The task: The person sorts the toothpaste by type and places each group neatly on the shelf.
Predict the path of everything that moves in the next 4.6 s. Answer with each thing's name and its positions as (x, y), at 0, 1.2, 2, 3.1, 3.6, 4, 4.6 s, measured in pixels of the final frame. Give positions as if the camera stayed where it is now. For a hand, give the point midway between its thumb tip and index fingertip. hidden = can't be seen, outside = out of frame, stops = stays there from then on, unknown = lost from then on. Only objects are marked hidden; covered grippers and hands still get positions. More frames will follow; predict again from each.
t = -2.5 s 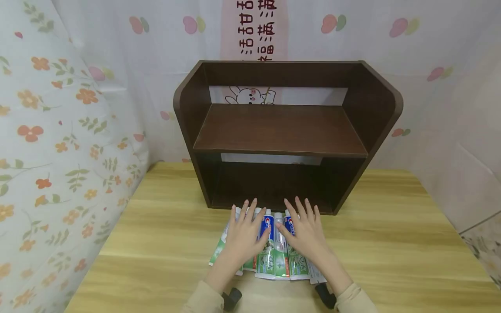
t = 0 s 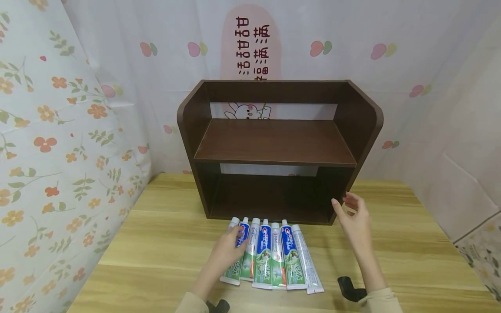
slim silver and green toothpaste tube: (231, 230) (231, 230) (223, 248) (224, 246) (234, 234) (258, 223) (279, 213)
left hand: (248, 236) (231, 241) (229, 248) (223, 248) (231, 237) (251, 227) (271, 216)
right hand: (344, 197) (349, 187) stops

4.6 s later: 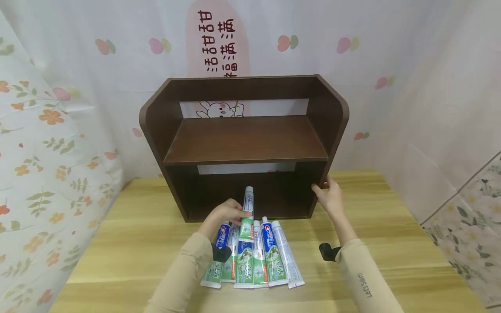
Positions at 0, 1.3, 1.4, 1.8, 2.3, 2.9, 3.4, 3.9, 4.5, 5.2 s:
slim silver and green toothpaste tube: (247, 214) (287, 196) stops
left hand: (250, 215) (285, 196) (286, 196) (288, 196) (278, 198) (249, 204) (226, 217) (221, 240) (222, 250) (222, 253)

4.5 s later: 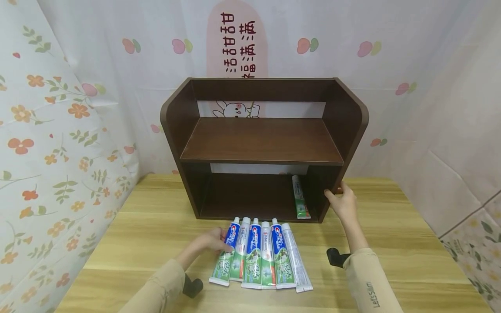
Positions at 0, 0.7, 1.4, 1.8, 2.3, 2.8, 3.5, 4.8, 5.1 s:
blue and green Crest toothpaste tube: (227, 252) (227, 253) (243, 245) (253, 232) (263, 220) (274, 197) (298, 159) (315, 137) (315, 137)
left hand: (232, 248) (232, 251) (248, 242) (257, 231) (267, 217) (279, 195) (301, 154) (317, 128) (312, 131)

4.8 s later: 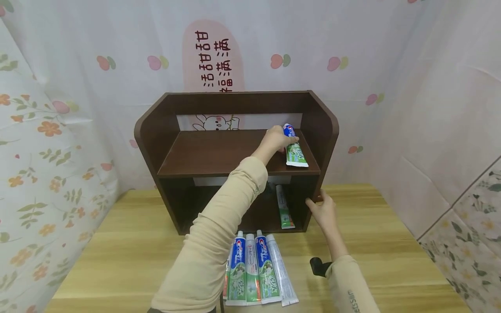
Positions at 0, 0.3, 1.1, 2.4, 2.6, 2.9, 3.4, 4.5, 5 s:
slim silver and green toothpaste tube: (228, 273) (228, 273) (228, 273) (228, 273) (228, 273) (221, 260) (220, 262) (238, 235) (249, 216)
left hand: (294, 138) (289, 140) (259, 168) (228, 247) (227, 255) (230, 262) (228, 265) (243, 238) (253, 218)

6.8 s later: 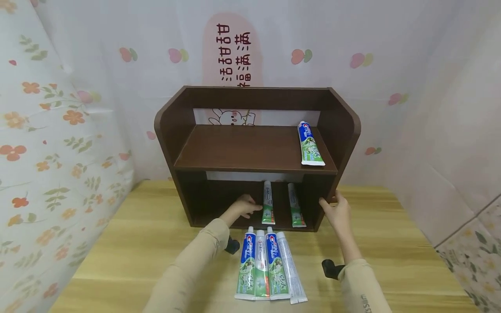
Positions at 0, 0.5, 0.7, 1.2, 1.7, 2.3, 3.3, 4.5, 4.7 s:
blue and green Crest toothpaste tube: (247, 263) (247, 263) (247, 263) (246, 264) (246, 264) (242, 262) (248, 233) (257, 171) (258, 163)
left hand: (261, 207) (249, 227) (248, 236) (254, 258) (253, 265) (248, 263) (254, 231) (261, 171) (262, 161)

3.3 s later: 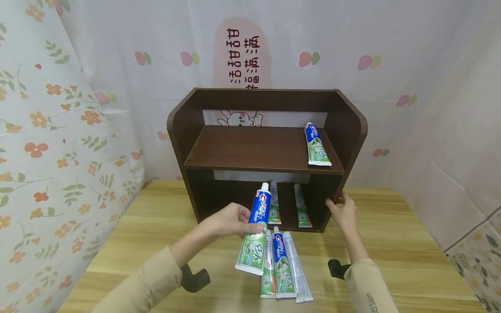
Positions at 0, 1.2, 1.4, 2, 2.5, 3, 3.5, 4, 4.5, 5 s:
blue and green Crest toothpaste tube: (256, 230) (264, 170) (265, 162) (266, 146) stops
left hand: (261, 229) (268, 170) (270, 160) (268, 143) (266, 142) (257, 155) (256, 188) (260, 232) (270, 256) (274, 265)

